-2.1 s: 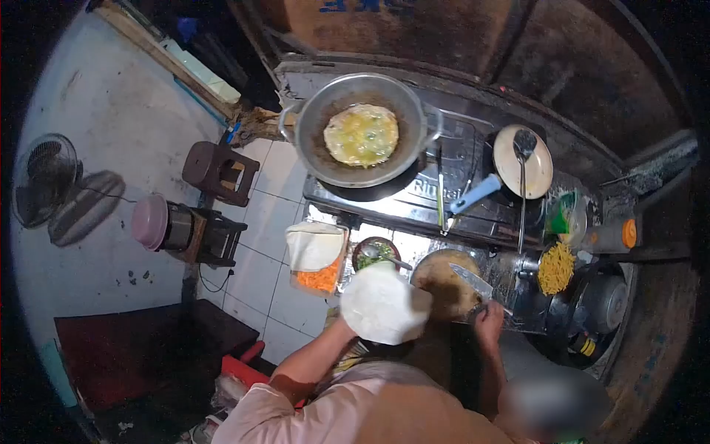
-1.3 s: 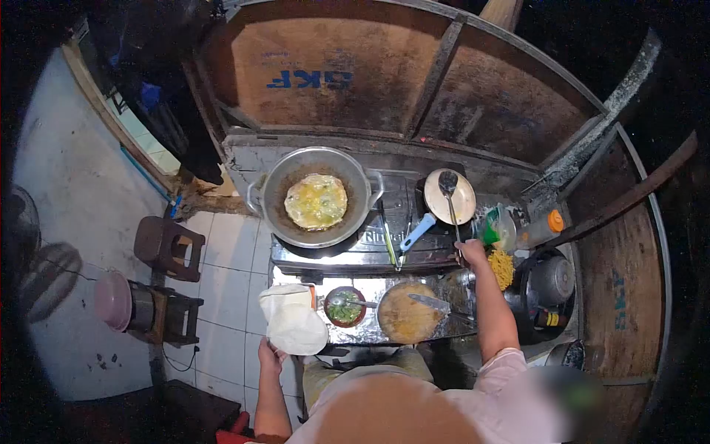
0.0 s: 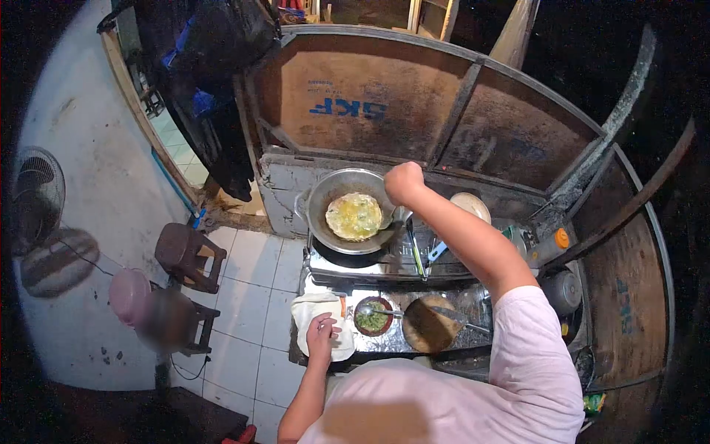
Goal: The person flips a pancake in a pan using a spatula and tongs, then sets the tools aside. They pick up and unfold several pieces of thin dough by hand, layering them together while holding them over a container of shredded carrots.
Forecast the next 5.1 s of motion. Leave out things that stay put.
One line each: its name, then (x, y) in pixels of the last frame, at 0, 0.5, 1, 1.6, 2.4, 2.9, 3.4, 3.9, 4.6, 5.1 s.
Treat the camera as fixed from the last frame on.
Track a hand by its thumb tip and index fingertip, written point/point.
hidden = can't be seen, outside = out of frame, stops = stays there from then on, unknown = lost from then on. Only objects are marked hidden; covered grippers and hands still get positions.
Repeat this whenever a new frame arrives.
yellow pancake: (354, 216) (352, 214) (350, 210) (350, 215) (348, 214) (348, 214) (351, 215) (341, 209) stops
metal tongs with green grips: (419, 250) (419, 250) (419, 250) (419, 250) (412, 254) (382, 313) (310, 271) (298, 238) (313, 216) (302, 213)
left hand: (329, 322)/(330, 316) (333, 321)/(334, 314) (343, 323)/(343, 317) (412, 291)/(408, 286) (427, 271)/(409, 260) (389, 328)/(368, 313) (333, 306)/(316, 298) (306, 265)/(298, 269) (313, 238)/(322, 237) (317, 245)/(316, 242)
right hand: (398, 193)/(400, 191) (433, 211)/(435, 207) (429, 186)/(427, 181) (426, 208)/(426, 207) (424, 217)/(424, 216) (422, 216)/(423, 214) (423, 219)/(424, 218) (417, 229)/(418, 230) (416, 231)/(421, 233) (420, 235)/(424, 234)

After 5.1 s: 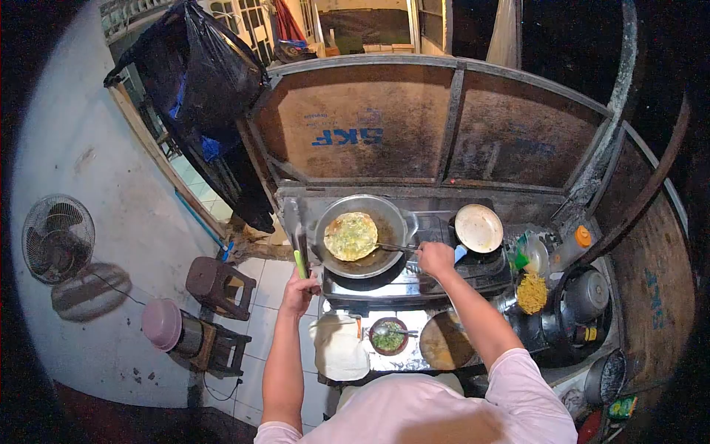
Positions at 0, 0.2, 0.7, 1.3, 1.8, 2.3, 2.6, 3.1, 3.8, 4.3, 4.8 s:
yellow pancake: (351, 236) (350, 234) (350, 233) (347, 231) (343, 234) (336, 237) (335, 237) (351, 247) (357, 249) stops
long metal spatula: (394, 249) (393, 245) (391, 243) (389, 242) (382, 242) (373, 239) (372, 238) (391, 228) (393, 244) (387, 255) (372, 255)
metal tongs with green grips: (298, 244) (304, 236) (330, 253) (336, 249) (334, 250) (322, 254) (319, 258) (329, 260) (351, 265) (334, 265) (331, 253)
left hand: (311, 272)/(312, 269) (304, 262)/(309, 269) (330, 269)/(310, 276) (338, 261)/(332, 280) (332, 259)/(335, 279) (318, 260)/(325, 280) (311, 265)/(320, 285) (321, 263)/(328, 284) (335, 266)/(338, 289) (316, 268)/(316, 294) (322, 259)/(313, 278)
right hand: (418, 254)/(423, 253) (419, 252)/(424, 251) (418, 256)/(425, 256) (417, 258)/(422, 259) (414, 262)/(417, 263) (404, 257)/(406, 256) (400, 254)/(403, 252) (421, 242)/(422, 241) (399, 218)/(400, 218) (399, 230)/(401, 221) (380, 231)/(378, 225)

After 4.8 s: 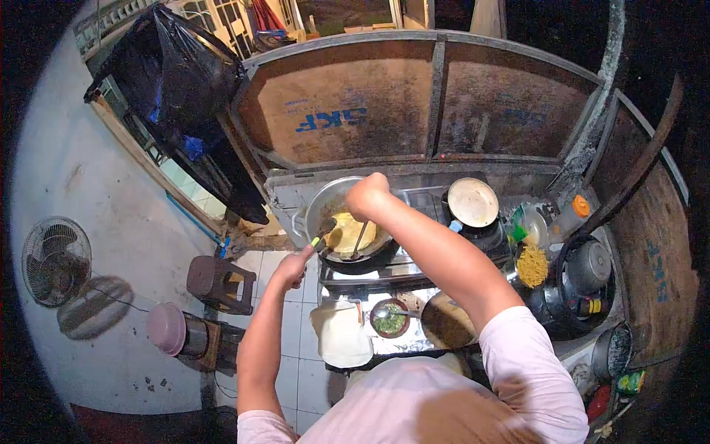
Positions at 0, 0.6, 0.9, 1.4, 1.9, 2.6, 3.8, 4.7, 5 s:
long metal spatula: (361, 238) (375, 225) (362, 219) (370, 240) (373, 238) (361, 233) (479, 213) stops
metal tongs with green grips: (318, 240) (315, 235) (316, 240) (333, 245) (333, 241) (318, 244) (339, 247) (344, 248) (341, 261)
left hand: (312, 246)/(304, 266) (309, 239)/(309, 262) (311, 248)/(318, 271) (326, 255)/(328, 279) (326, 248)/(329, 271) (310, 250)/(322, 270) (330, 260)/(339, 280) (333, 253)/(345, 270) (333, 273)/(352, 284)
right hand: (366, 213)/(364, 207) (398, 211)/(400, 209) (391, 233)/(393, 234) (400, 250)/(401, 252) (399, 242)/(401, 245) (389, 252)/(390, 249) (480, 248)/(485, 240) (537, 258)/(545, 254) (509, 321)/(510, 317)

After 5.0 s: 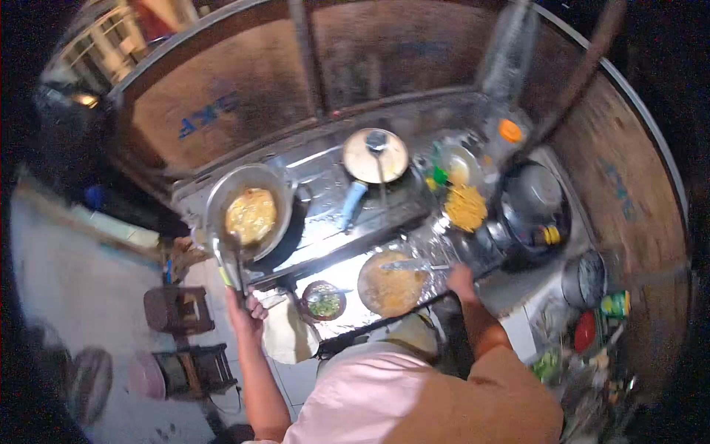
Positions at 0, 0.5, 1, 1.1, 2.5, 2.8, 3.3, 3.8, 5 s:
metal tongs with green grips: (231, 270) (231, 292) (211, 295) (210, 297) (203, 314) stops
kitchen knife: (413, 265) (414, 269) (349, 241) (338, 239) (223, 212) (233, 213) (219, 202) (223, 206) (208, 198)
left hand: (225, 285)/(251, 290) (226, 313)/(253, 310) (211, 316)/(236, 313) (210, 319)/(233, 317) (205, 335)/(227, 333) stops
right hand: (453, 274)/(453, 268) (448, 278)/(448, 269) (374, 244)/(372, 233) (321, 212)/(318, 203) (202, 194)/(208, 187) (216, 206)/(222, 199) (194, 185)/(202, 179) (201, 195)/(206, 186) (181, 182)/(187, 175)

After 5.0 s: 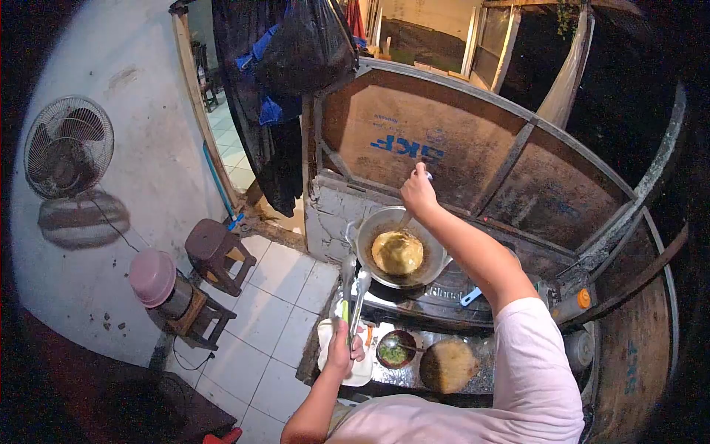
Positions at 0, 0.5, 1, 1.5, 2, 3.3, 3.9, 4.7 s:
metal tongs with green grips: (352, 301) (347, 304) (354, 304) (346, 308) (355, 306) (376, 289) (416, 301) (450, 348)
kitchen knife: (406, 219) (406, 228) (412, 234) (398, 243) (402, 245) (451, 278) (507, 355) (494, 352)
left hand: (339, 321)/(360, 331) (335, 323)/(356, 333) (340, 323)/(362, 333) (333, 329)/(354, 338) (342, 325)/(364, 335) (368, 303)/(382, 318) (409, 321)/(420, 334) (454, 367)/(446, 368)
right hand: (410, 193)/(416, 192) (404, 211)/(410, 208) (419, 213)/(424, 211) (403, 227)/(407, 225) (407, 224)/(413, 221) (473, 297)/(478, 297) (505, 378)/(504, 378) (492, 369)/(495, 371)

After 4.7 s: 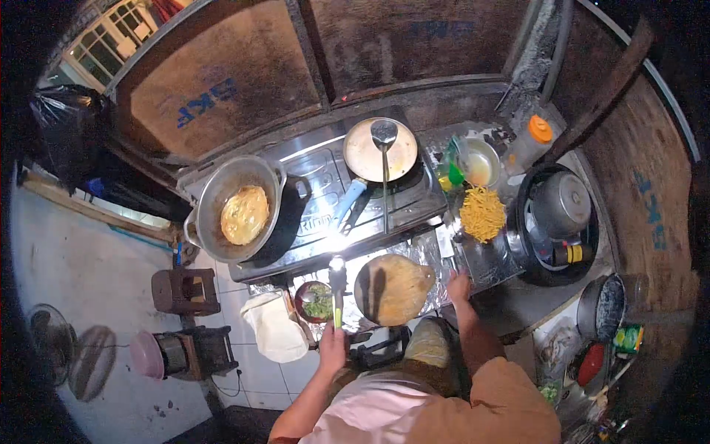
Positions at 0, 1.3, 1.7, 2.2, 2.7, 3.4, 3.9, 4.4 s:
metal tongs with green grips: (337, 297) (375, 169) stops
kitchen knife: (446, 246) (452, 267) (452, 267) (452, 267) (452, 267) hidden hidden hidden
round thin dough sheet: (280, 333) (280, 333) (280, 333) (280, 333) (277, 341) (282, 350) (290, 357) (273, 336)
folded thin dough sheets: (264, 307) (264, 307) (264, 307) (264, 307) (264, 307) (264, 307) (267, 310) (228, 342)
left hand: (341, 328)/(340, 327) (377, 204)/(354, 190) (320, 349)/(322, 343) (259, 349)/(255, 347) (262, 353)/(259, 352) (263, 357)/(257, 354) (244, 318)/(244, 315) (208, 350)/(205, 343)
right hand: (451, 271)/(459, 269) (443, 301)/(444, 292) (393, 301)/(392, 292) (326, 350)/(320, 348) (343, 363)/(339, 361) (269, 345)/(262, 342) (277, 368)/(271, 364) (259, 342)/(251, 339)

